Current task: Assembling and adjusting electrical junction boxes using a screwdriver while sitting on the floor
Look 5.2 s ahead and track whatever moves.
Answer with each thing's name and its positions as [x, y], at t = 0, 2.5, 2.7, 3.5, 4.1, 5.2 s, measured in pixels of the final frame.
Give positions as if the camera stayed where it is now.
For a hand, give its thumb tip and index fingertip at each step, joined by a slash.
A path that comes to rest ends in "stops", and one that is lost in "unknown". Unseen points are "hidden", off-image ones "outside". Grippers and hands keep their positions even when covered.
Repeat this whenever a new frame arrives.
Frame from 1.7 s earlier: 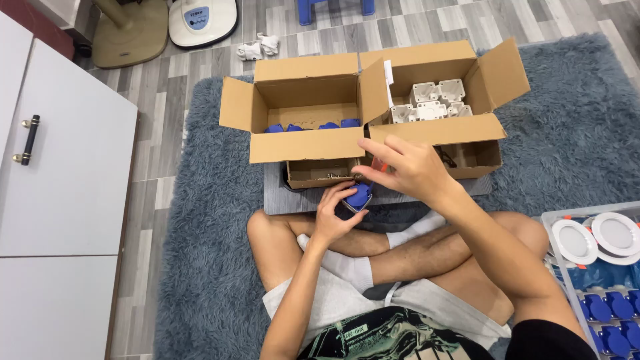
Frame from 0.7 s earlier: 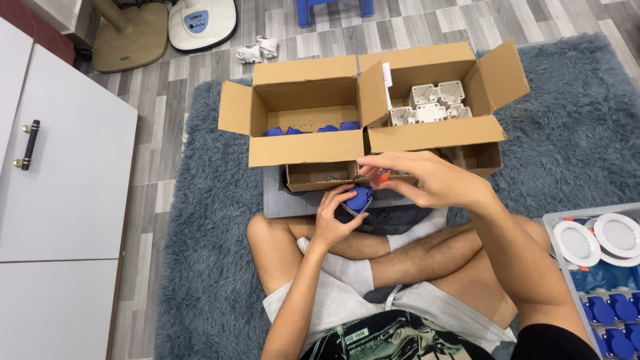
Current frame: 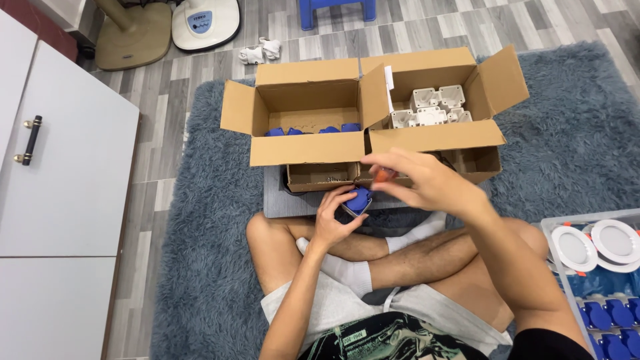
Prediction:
orange-handled screwdriver: [381, 177] hidden [615, 293] [482, 223] [444, 192] [400, 179]
left hand: [367, 214]/[357, 193] [375, 219]/[358, 187] [365, 222]/[348, 199] [335, 240]/[327, 243] [333, 239]/[322, 247] [327, 233]/[320, 243]

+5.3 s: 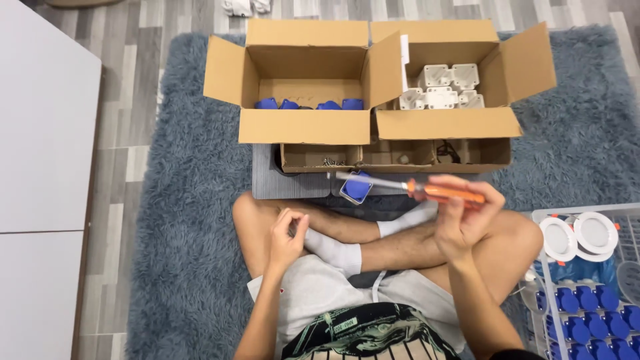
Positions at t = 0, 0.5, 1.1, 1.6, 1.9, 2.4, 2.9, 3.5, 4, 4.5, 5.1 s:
orange-handled screwdriver: [420, 189] [420, 223] [422, 224] [420, 226] [419, 226] [439, 181] [415, 173] [403, 186] [402, 185] [400, 179] [400, 179]
small metal screw: hidden [330, 221] [333, 222] [341, 235] [353, 247] [376, 203] hidden hidden hidden hidden hidden
left hand: [307, 218]/[308, 222] [330, 228]/[339, 214] [334, 225]/[337, 217] [344, 238]/[348, 234] [356, 253]/[360, 244] [360, 206]/[350, 174] [365, 193]/[354, 173] stops
right hand: [456, 197]/[468, 185] [464, 224]/[473, 210] [465, 225]/[473, 211] [442, 225]/[465, 199] [434, 224]/[464, 187] [448, 178]/[484, 146] [420, 172]/[445, 140] [405, 190]/[406, 158] [387, 186]/[391, 154] [393, 183]/[394, 153] [399, 185]/[390, 152]

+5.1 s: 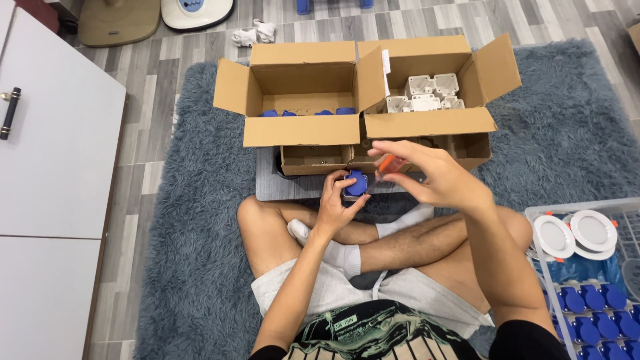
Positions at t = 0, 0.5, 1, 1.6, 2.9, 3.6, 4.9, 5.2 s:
orange-handled screwdriver: [385, 167] [384, 168] [383, 165] [374, 170] [382, 167] [382, 166] [400, 184] [383, 165]
right hand: [386, 174]/[373, 143] [377, 176]/[372, 143] [374, 169]/[372, 139] [372, 177]/[363, 153] [382, 174]/[361, 149] [374, 170]/[364, 143] [400, 187]/[419, 155] [386, 174]/[412, 153]

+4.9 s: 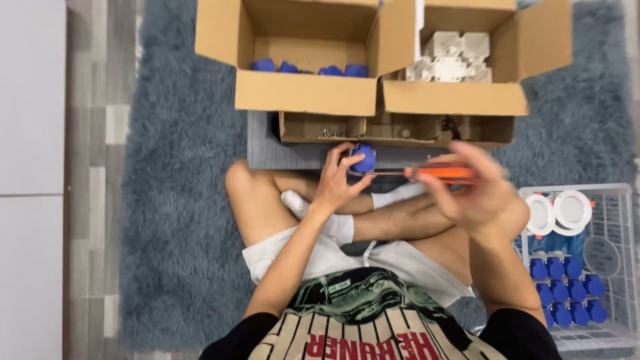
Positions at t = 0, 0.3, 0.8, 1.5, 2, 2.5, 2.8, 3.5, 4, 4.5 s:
orange-handled screwdriver: [425, 173] [412, 150] [372, 132] [423, 175] [423, 188] [425, 191] [425, 190] [375, 198] [323, 178] [347, 155]
junction box with blue cover: [362, 159] [360, 162] [362, 160] [374, 155] [374, 155] [374, 155] [374, 155] [374, 155] [373, 158] [369, 160]
small metal screw: hidden hidden hidden [330, 144] [329, 175] [338, 181] [341, 187] hidden hidden hidden
left hand: [372, 178]/[361, 156] [373, 179]/[362, 158] [375, 179]/[365, 156] [324, 172]/[322, 151] [326, 176]/[331, 166] [339, 185]/[339, 179] [342, 194]/[341, 187] [371, 208]/[384, 186] [331, 187]/[303, 159] [355, 164]/[332, 138]
right hand: [422, 174]/[458, 145] [413, 162]/[452, 144] [365, 139]/[385, 131] [452, 187]/[477, 182] [453, 192]/[472, 185] [449, 195]/[470, 187] [450, 195]/[471, 183] [368, 205]/[375, 177] [367, 178]/[380, 154] [357, 175]/[371, 156]

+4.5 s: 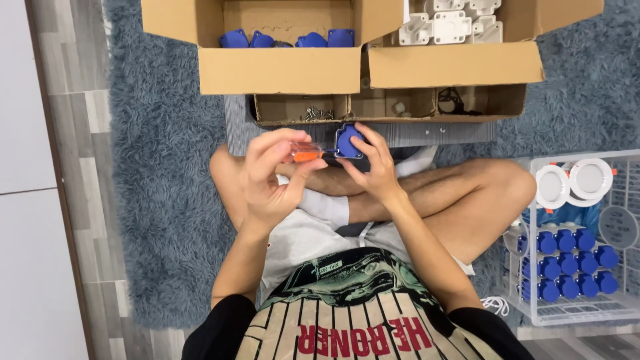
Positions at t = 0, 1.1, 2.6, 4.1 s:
orange-handled screwdriver: [308, 154] [344, 161] [347, 158] [338, 160]
left hand: [320, 160]/[284, 140] [347, 167]/[358, 145] [344, 159]/[362, 137] [351, 166]/[356, 138]

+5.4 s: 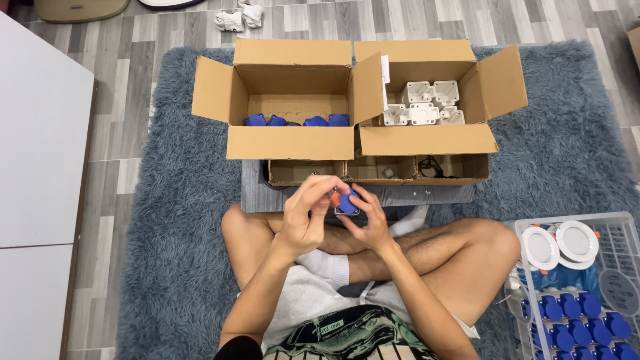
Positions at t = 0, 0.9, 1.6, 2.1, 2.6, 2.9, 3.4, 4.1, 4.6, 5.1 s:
left hand: [332, 202]/[342, 180] [338, 211]/[344, 185] [330, 207]/[341, 181] [332, 209]/[339, 181] [340, 208]/[337, 181] [334, 206]/[338, 180] [331, 205]/[336, 180] [331, 204]/[335, 180] [330, 204]/[336, 182] [344, 212]/[340, 181]

